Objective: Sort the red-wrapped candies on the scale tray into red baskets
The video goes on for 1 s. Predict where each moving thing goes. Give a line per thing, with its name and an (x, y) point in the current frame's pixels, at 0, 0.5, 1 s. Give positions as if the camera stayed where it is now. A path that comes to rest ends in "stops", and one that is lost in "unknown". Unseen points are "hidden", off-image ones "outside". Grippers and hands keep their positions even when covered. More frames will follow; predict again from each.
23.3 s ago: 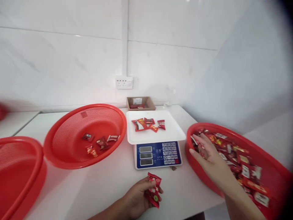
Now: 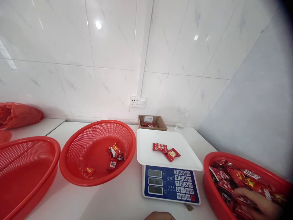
dark red candy packet with white label: hidden (207, 165) (169, 156)

